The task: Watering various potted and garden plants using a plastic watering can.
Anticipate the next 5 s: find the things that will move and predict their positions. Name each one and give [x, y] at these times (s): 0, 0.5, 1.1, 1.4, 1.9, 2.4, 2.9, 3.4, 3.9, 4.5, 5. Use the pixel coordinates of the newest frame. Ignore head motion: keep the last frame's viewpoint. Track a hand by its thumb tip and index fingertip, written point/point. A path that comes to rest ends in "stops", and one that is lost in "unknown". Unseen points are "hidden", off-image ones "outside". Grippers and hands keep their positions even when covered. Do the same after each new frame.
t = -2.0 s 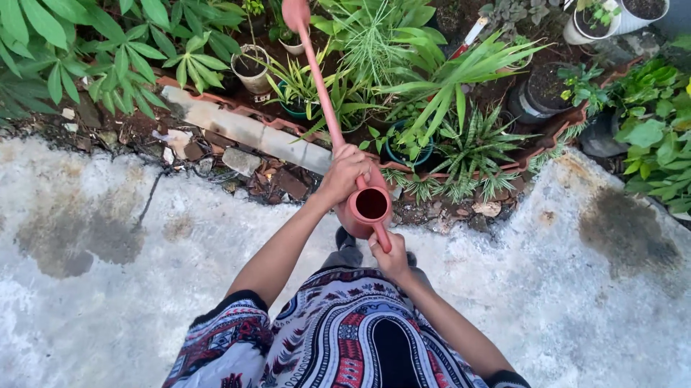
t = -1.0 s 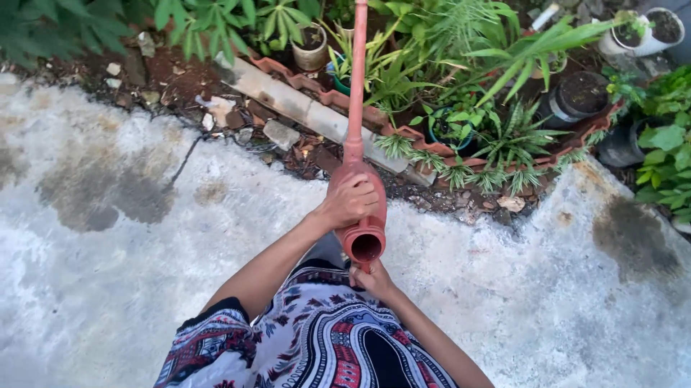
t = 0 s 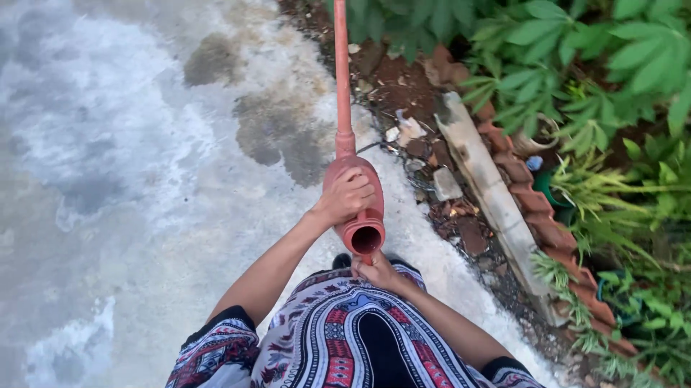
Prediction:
reddish plastic watering can: [354, 200] [273, 123] [184, 25] outside outside outside outside outside outside outside outside
left hand: [372, 197]/[366, 200] [283, 105]/[281, 115] outside/[186, 11] outside outside outside outside outside outside outside outside
right hand: [354, 266]/[355, 277] [294, 183]/[297, 194] [221, 85]/[227, 95] [162, 49]/[168, 60] outside/[99, 8] outside outside outside outside outside outside

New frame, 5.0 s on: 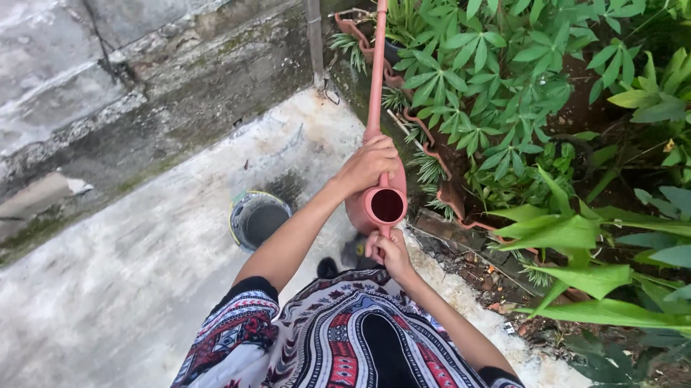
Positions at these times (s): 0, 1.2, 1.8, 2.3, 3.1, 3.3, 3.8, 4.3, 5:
reddish plastic watering can: [376, 190] [385, 9] [380, 14] [382, 17] [382, 19] [382, 24] [379, 19] outside outside
left hand: [402, 172]/[389, 172] [411, 1]/outside [413, 18]/[402, 18] [413, 22]/[402, 22] [411, 23]/[398, 18] [410, 30]/[399, 25] [410, 24]/[396, 22] outside outside
right hand: [374, 238]/[369, 255] outside outside outside outside outside outside outside outside

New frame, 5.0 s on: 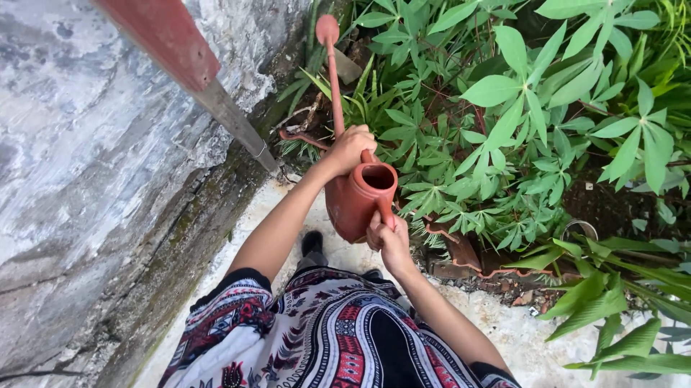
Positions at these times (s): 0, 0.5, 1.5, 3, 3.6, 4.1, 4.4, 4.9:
reddish plastic watering can: [357, 194] [353, 185] [362, 181] [393, 242] [454, 292] [493, 299] [535, 329] [572, 381]
left hand: [379, 156]/[363, 156] [368, 147]/[354, 149] [374, 140]/[360, 144] [411, 203]/[392, 206] [479, 285]/[465, 284] [532, 315]/[515, 308] [576, 348]/[558, 337] [593, 358]/[582, 351]
right hand: [371, 228]/[377, 235] [366, 203]/[370, 209] [376, 202]/[382, 209] [422, 278]/[410, 298] [456, 363]/[441, 359] [462, 359]/[444, 351] [494, 383]/[471, 370] outside

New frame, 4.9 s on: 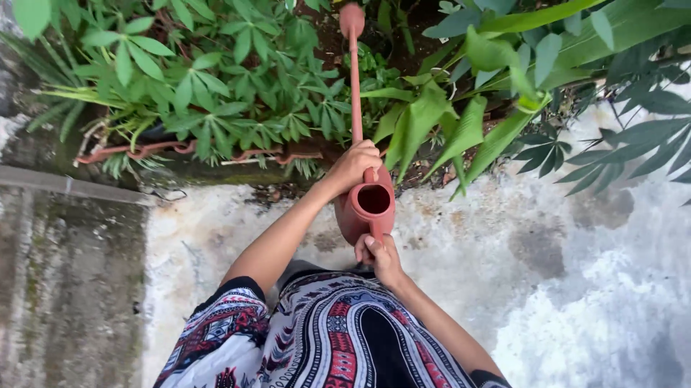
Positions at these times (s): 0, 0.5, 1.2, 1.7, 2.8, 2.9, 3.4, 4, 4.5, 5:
reddish plastic watering can: [365, 203] [410, 208] [339, 190] [411, 179] [372, 177] [376, 176] [433, 177] [400, 173] [409, 167] [411, 183]
left hand: [382, 171]/[369, 171] [423, 173]/[409, 173] [336, 150]/[321, 160] [423, 135]/[409, 144] [371, 132]/[355, 141] [376, 132]/[361, 141] [440, 134]/[433, 144] [407, 131]/[387, 140] [423, 125]/[408, 133] [432, 161]/[416, 166]
right hand: [365, 239]/[356, 259] [415, 216]/[417, 243] [346, 209]/[365, 233] [423, 192]/[429, 220] [383, 189]/[396, 212] [388, 190]/[400, 212] [444, 188]/[448, 213] [407, 190]/[418, 215] [416, 192]/[422, 219] [410, 229]/[408, 249]

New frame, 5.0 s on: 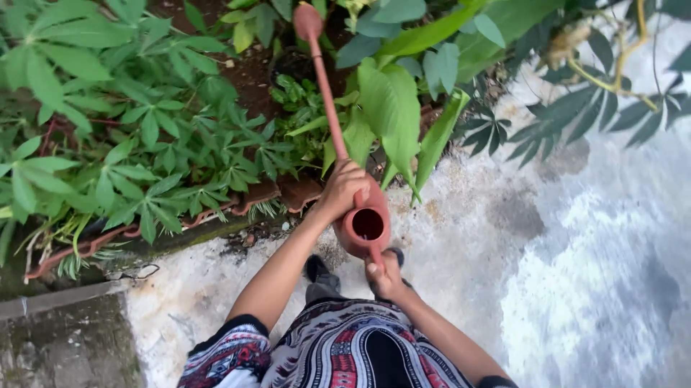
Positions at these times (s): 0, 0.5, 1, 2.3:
reddish plastic watering can: [360, 213] [382, 257] [444, 314] [536, 215]
left hand: [374, 185]/[361, 193] [399, 251]/[394, 256] [461, 310]/[460, 319] [539, 185]/[528, 191]
right hand: [369, 262]/[374, 279] [398, 327]/[399, 323] [468, 373]/[479, 373] [576, 258]/[576, 264]

